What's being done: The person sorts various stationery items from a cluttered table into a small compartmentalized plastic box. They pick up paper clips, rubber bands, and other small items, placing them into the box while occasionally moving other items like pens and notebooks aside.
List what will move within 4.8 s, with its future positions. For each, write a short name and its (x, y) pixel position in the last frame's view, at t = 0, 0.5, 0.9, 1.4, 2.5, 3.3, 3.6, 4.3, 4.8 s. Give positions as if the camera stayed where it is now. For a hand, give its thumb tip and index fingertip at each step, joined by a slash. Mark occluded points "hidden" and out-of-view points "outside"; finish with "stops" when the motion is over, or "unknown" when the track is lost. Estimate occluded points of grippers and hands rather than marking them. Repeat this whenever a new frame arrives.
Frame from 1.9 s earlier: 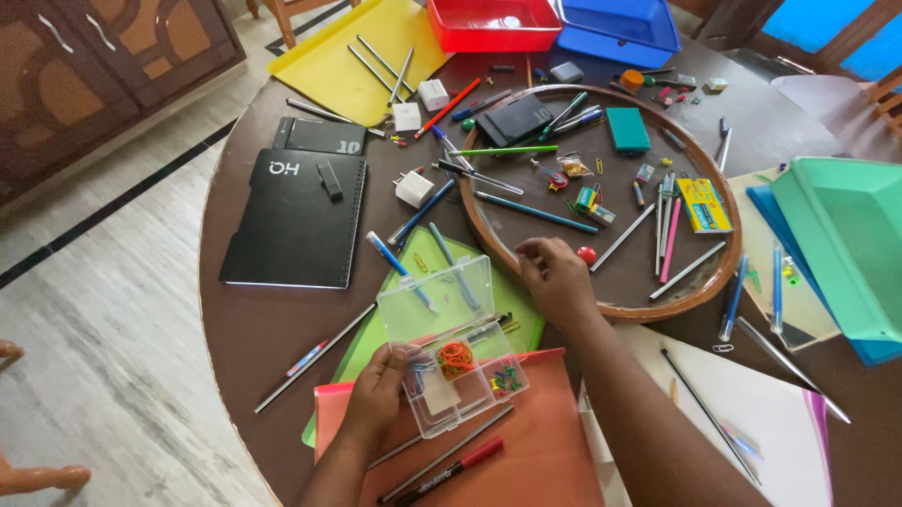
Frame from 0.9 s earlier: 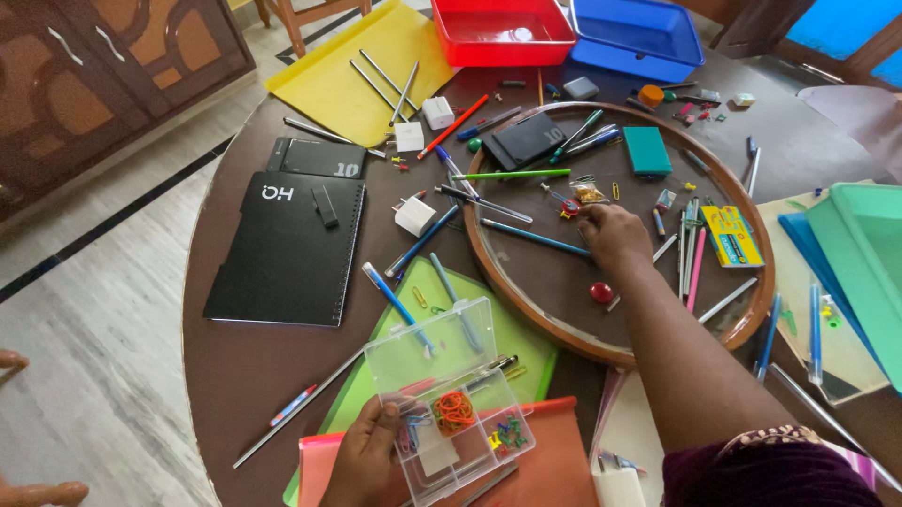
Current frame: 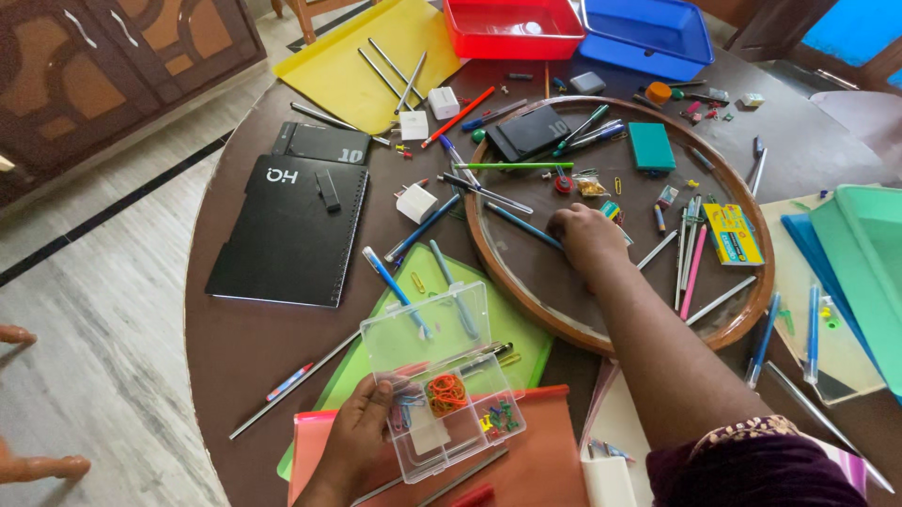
yellow push pin: (558, 216) (572, 221) (571, 220) (576, 207) hidden hidden hidden hidden hidden
left hand: (386, 381)/(410, 385) (387, 380)/(410, 383) (386, 382)/(409, 382) (386, 382)/(411, 384) (380, 394)/(399, 390) (378, 396)/(396, 393) (380, 403)/(396, 397) (386, 391)/(406, 389) (394, 372)/(415, 378)
right hand: (564, 230)/(552, 231) (583, 250)/(567, 237) (591, 229)/(582, 210) (571, 217)/(578, 210) (644, 213)/(632, 204) (622, 213)/(622, 201) (576, 187)/(562, 178) (547, 197)/(545, 184) (534, 397)/(534, 376)

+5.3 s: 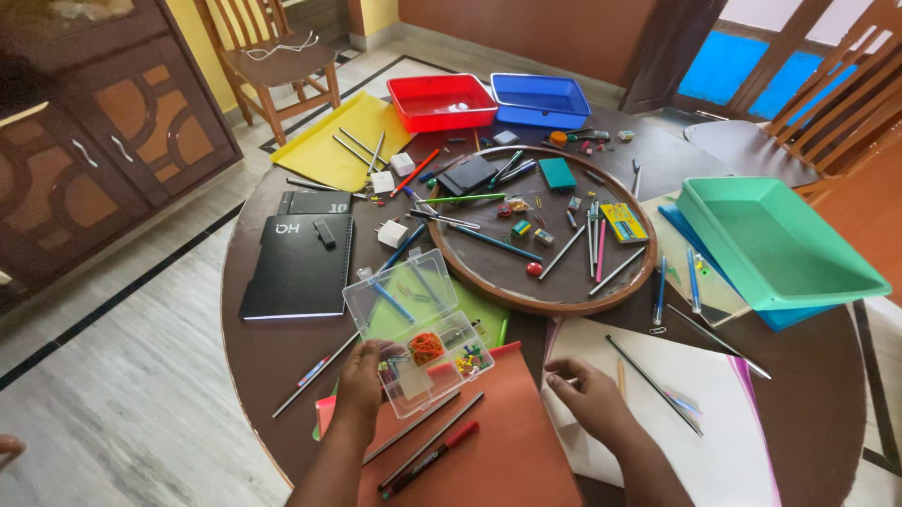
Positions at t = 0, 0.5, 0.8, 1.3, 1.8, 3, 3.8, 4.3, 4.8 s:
clear plastic compartment box: (419, 341) (445, 365) (469, 382) (451, 413) (433, 422) (560, 385) (573, 386) (580, 381) (588, 374)
yellow push pin: (703, 268) (703, 268) (703, 268) (703, 268) (703, 268) (703, 268) (703, 268) (703, 268) (692, 293)
left hand: (371, 343)/(390, 343) (396, 369)/(412, 366) (424, 393)/(437, 388) (402, 429)/(418, 422) (381, 438)/(401, 432) (521, 394)/(532, 395) (539, 398)/(550, 395) (545, 393)/(555, 389) (552, 386)/(565, 385)
right hand: (551, 379)/(550, 368) (603, 430)/(604, 393) (626, 470)/(620, 427) (635, 445)/(624, 427) (610, 428)/(604, 416) (709, 292)/(700, 277) (696, 265)/(688, 267) (726, 221)/(726, 222) (714, 275)/(709, 275)

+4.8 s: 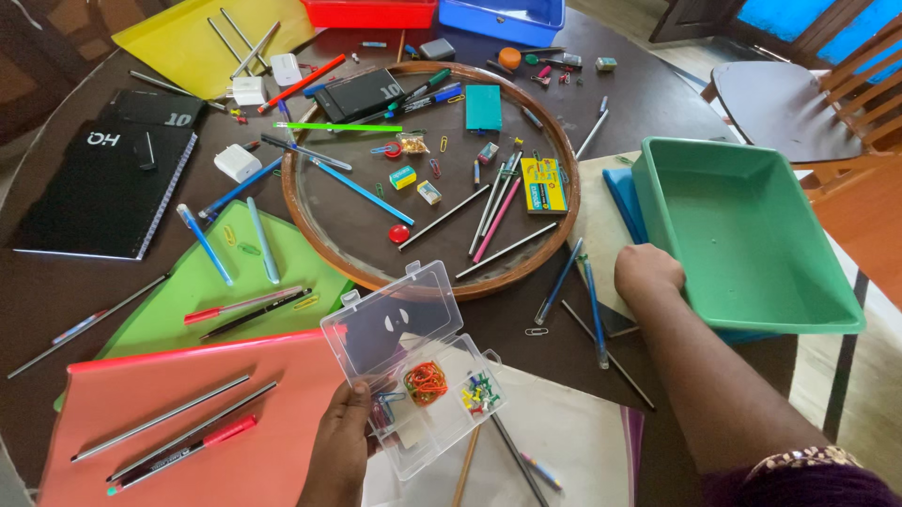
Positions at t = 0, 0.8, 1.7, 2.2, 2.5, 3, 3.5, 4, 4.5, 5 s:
clear plastic compartment box: (414, 376) (415, 370) (418, 373) (409, 364) (392, 380) (224, 412) outside outside outside (0, 123)
yellow push pin: (581, 301) (478, 384) hidden hidden hidden hidden hidden hidden hidden hidden
left hand: (357, 387)/(384, 384) (362, 380)/(389, 378) (364, 384)/(391, 380) (351, 376)/(380, 373) (325, 398)/(356, 387) (138, 441)/(184, 422) outside outside outside outside
right hand: (634, 269)/(631, 267) (494, 400)/(478, 374) (577, 260)/(586, 255) (490, 369)/(488, 349) (482, 379)/(463, 373) (327, 417)/(297, 416) (133, 447)/(127, 431) (211, 247)/(219, 236) (232, 218)/(255, 211) (220, 205)/(241, 208)

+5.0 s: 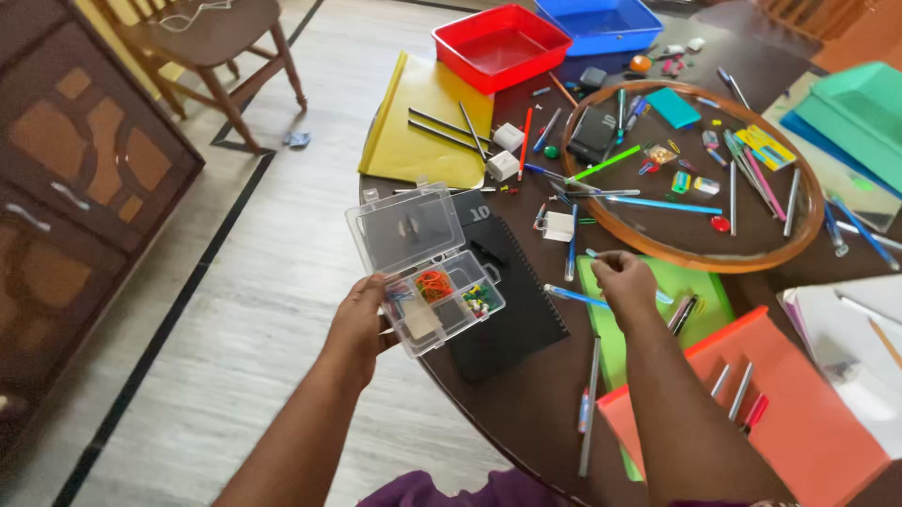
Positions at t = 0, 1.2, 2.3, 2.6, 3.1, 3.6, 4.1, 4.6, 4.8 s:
clear plastic compartment box: (427, 275) (445, 137) (459, 158) (460, 158) (459, 154) (456, 134) (452, 142) stops
left hand: (377, 279)/(395, 279) (411, 122)/(423, 132) (432, 138)/(441, 150) (433, 140)/(443, 151) (431, 135)/(442, 147) (426, 119)/(435, 129) stops
right hand: (589, 267)/(593, 264) (572, 224)/(575, 221) (505, 186)/(512, 182) (482, 166)/(491, 165) (505, 189)/(510, 193) (507, 183)/(512, 188) (516, 129)/(521, 135) (519, 128)/(523, 129) (499, 120)/(504, 124)

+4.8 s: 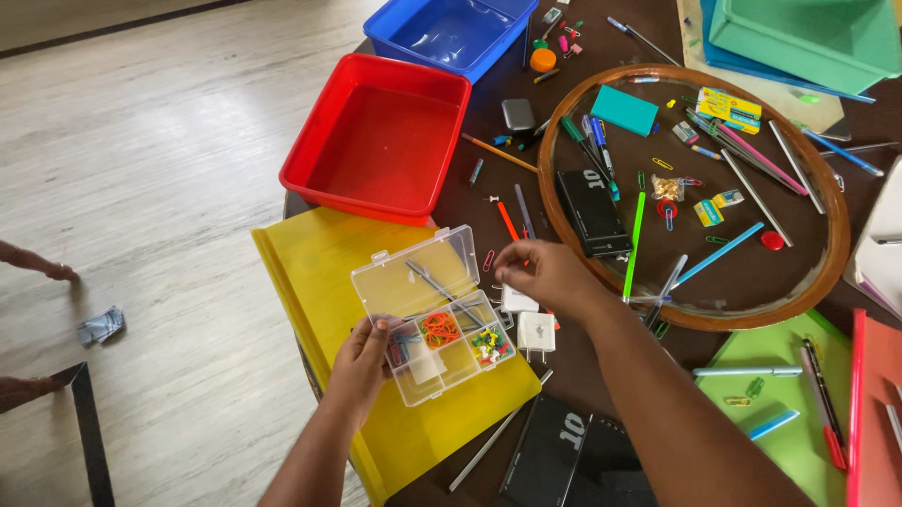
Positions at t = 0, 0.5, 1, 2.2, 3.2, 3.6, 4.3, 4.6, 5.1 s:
clear plastic compartment box: (434, 321) (434, 319) (435, 320) (437, 325) (431, 308) (448, 312) (506, 329) (495, 314) (446, 272)
left hand: (381, 322)/(399, 322) (382, 321)/(399, 320) (383, 319)/(401, 320) (382, 327)/(401, 322) (382, 312)/(399, 314) (394, 312)/(412, 312) (447, 325)/(464, 323) (440, 318)/(457, 316) (398, 275)/(413, 271)
right hand: (495, 279)/(495, 273) (530, 243)/(525, 224) (510, 263)/(520, 258) (503, 194)/(503, 190) (518, 345)/(494, 339) (552, 378)/(518, 356) (640, 397)/(604, 368) (658, 361)/(640, 341) (651, 217)/(643, 199)

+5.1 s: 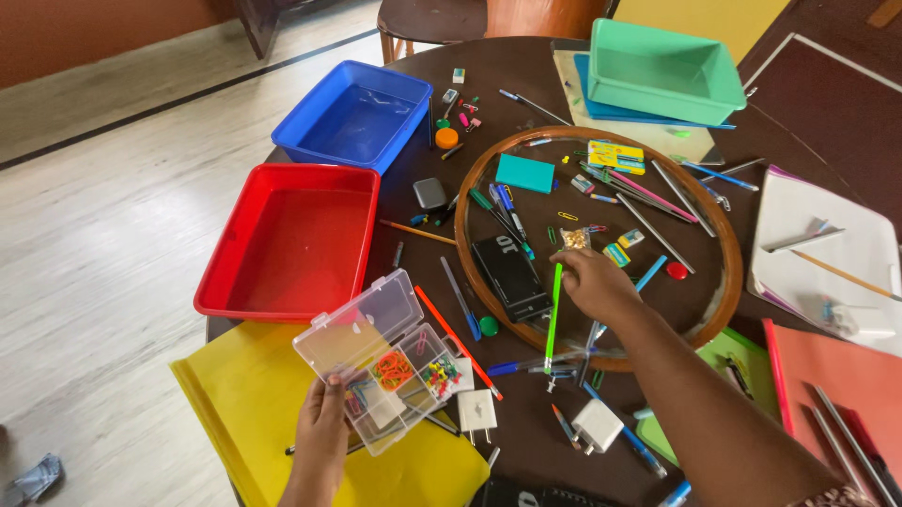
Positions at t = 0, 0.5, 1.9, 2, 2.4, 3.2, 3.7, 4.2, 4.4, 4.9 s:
clear plastic compartment box: (383, 365) (382, 377) (408, 367) (412, 379) (394, 415) (403, 423) stops
white charger plug: (598, 425) (598, 425) (598, 425) (598, 425) (598, 425) (598, 425) (598, 425) (597, 445) (596, 446) (594, 453)
dark blue pen: (629, 435) (629, 435) (629, 435) (629, 435) (629, 435) (629, 435) (629, 435) (602, 407) (593, 397) (561, 406)
left hand: (332, 381)/(350, 371) (333, 395)/(346, 379) (352, 393)/(373, 381) (357, 403)/(377, 390) (346, 437)/(363, 427) (349, 441)/(369, 429) stops
right hand: (563, 276)/(554, 259) (452, 233)/(441, 226) (482, 403)/(480, 375) (507, 398)/(508, 374) (578, 426)/(577, 407) (544, 402)/(542, 392) (496, 448)/(501, 434) (593, 411)/(606, 382) (577, 402)/(592, 369) (568, 391)/(554, 361)

